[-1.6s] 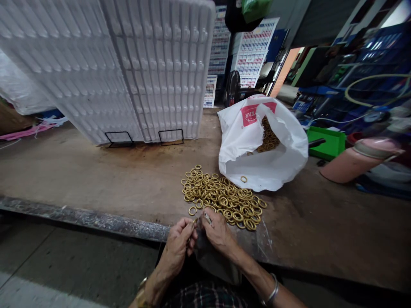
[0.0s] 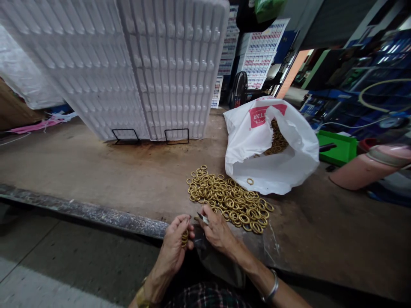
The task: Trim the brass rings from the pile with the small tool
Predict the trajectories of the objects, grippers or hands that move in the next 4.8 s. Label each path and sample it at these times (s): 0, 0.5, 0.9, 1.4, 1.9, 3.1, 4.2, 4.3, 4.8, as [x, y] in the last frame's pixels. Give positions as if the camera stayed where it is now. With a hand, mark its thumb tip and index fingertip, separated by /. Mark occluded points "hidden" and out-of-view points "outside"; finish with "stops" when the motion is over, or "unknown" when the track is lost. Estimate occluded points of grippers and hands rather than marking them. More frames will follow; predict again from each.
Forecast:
small knife with white taped handle: [204, 219] [209, 218] [211, 218] [203, 227] [204, 210] [207, 220] stops
brass ring: [198, 220] [199, 223] [200, 223] [198, 222] [192, 226] hidden hidden hidden hidden
left hand: [190, 219]/[190, 220] [199, 220]/[198, 228] [199, 221]/[200, 231] [197, 219]/[196, 228] [193, 223]/[196, 234] [196, 219]/[196, 226] [197, 221]/[198, 231] stops
right hand: [204, 220]/[200, 217] [200, 216]/[203, 224] [202, 216]/[203, 225] [208, 232]/[199, 230] [211, 217]/[205, 211] [198, 220]/[203, 229] [198, 217]/[201, 226] stops

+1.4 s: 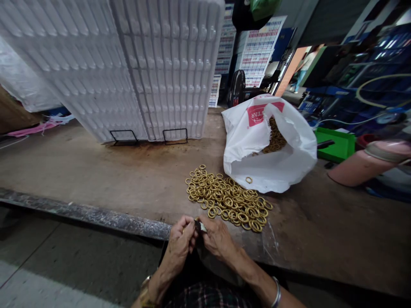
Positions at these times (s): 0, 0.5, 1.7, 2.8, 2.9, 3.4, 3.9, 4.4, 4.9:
small knife with white taped handle: [202, 227] [202, 210] [205, 220] [206, 217] [207, 217] [206, 220] [206, 219] [208, 219] [209, 222]
right hand: [207, 232]/[198, 230] [210, 216]/[204, 211] [196, 220]/[202, 229] [197, 217]/[199, 226] [196, 217]/[199, 226] [197, 219]/[201, 226] [198, 219]/[200, 225] [200, 219]/[201, 225] [204, 221]/[202, 227]

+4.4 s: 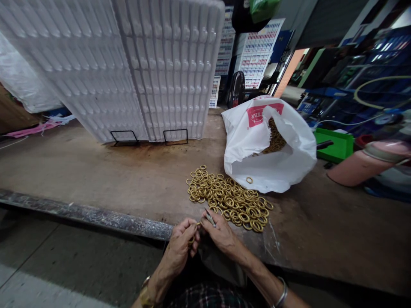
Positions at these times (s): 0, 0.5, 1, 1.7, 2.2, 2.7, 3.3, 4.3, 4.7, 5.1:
small knife with white taped handle: [210, 219] [211, 222] [205, 223] [212, 215] [213, 212] [217, 216] [220, 210] [213, 217] [212, 222] [212, 220]
bunch of brass rings: [191, 240] [191, 238] [188, 240] [182, 236] [185, 235] [185, 237] [187, 234] [187, 229] stops
brass ring: [198, 224] [198, 222] [196, 222] [186, 221] hidden hidden hidden hidden hidden hidden
brass ring: hidden hidden hidden hidden hidden [209, 211] [209, 210] [206, 218] [201, 221] [200, 219]
left hand: [198, 223]/[198, 231] [196, 220]/[196, 227] [193, 221]/[192, 229] [187, 218]/[187, 214] [189, 217]/[188, 223] [194, 219]/[186, 225] [193, 219]/[191, 223] [197, 216]/[196, 217] [200, 218]/[200, 225] [199, 218]/[199, 225]
right hand: [202, 219]/[203, 225] [205, 222]/[203, 227] [211, 227]/[204, 226] [214, 218]/[210, 208] [215, 215]/[214, 207] [214, 215]/[213, 214] [214, 211]/[212, 212] [212, 217]/[208, 218] [204, 223]/[205, 226] [202, 218]/[203, 224]

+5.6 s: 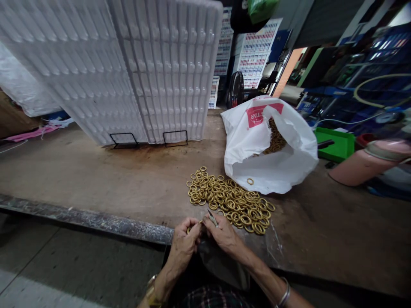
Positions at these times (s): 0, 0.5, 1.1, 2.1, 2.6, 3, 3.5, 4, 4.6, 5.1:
small knife with white taped handle: [213, 220] [213, 221] [211, 220] [203, 226] [215, 214] [214, 207] [213, 207] [214, 210] [212, 212] [210, 214]
brass ring: [202, 222] [202, 222] [201, 224] [199, 222] [198, 223] [194, 220] [194, 219] hidden hidden hidden
brass ring: hidden hidden hidden hidden [208, 217] [208, 217] [208, 217] [208, 220] [202, 224] [202, 226]
left hand: [202, 223]/[202, 229] [204, 222]/[203, 228] [202, 223]/[202, 229] [202, 224]/[200, 230] [200, 223]/[199, 230] [194, 218]/[197, 225] [194, 219]/[193, 214] [193, 219]/[186, 221] [199, 221]/[202, 219] [201, 222]/[202, 224]
right hand: [204, 217]/[208, 228] [203, 219]/[205, 226] [204, 218]/[204, 225] [207, 227]/[203, 226] [215, 214]/[210, 213] [218, 210]/[213, 203] [217, 209]/[214, 207] [214, 214]/[210, 212] [204, 222]/[204, 223] [202, 223]/[201, 224]

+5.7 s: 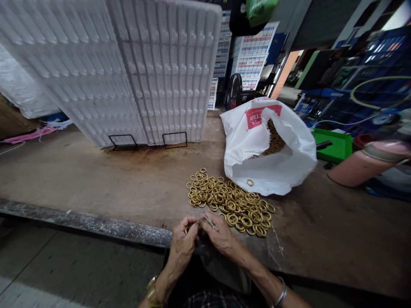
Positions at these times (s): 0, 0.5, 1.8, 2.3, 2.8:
right hand: [200, 220]/[203, 229] [202, 217]/[203, 226] [208, 215]/[207, 226] [213, 232]/[205, 230] [212, 230]/[205, 230]

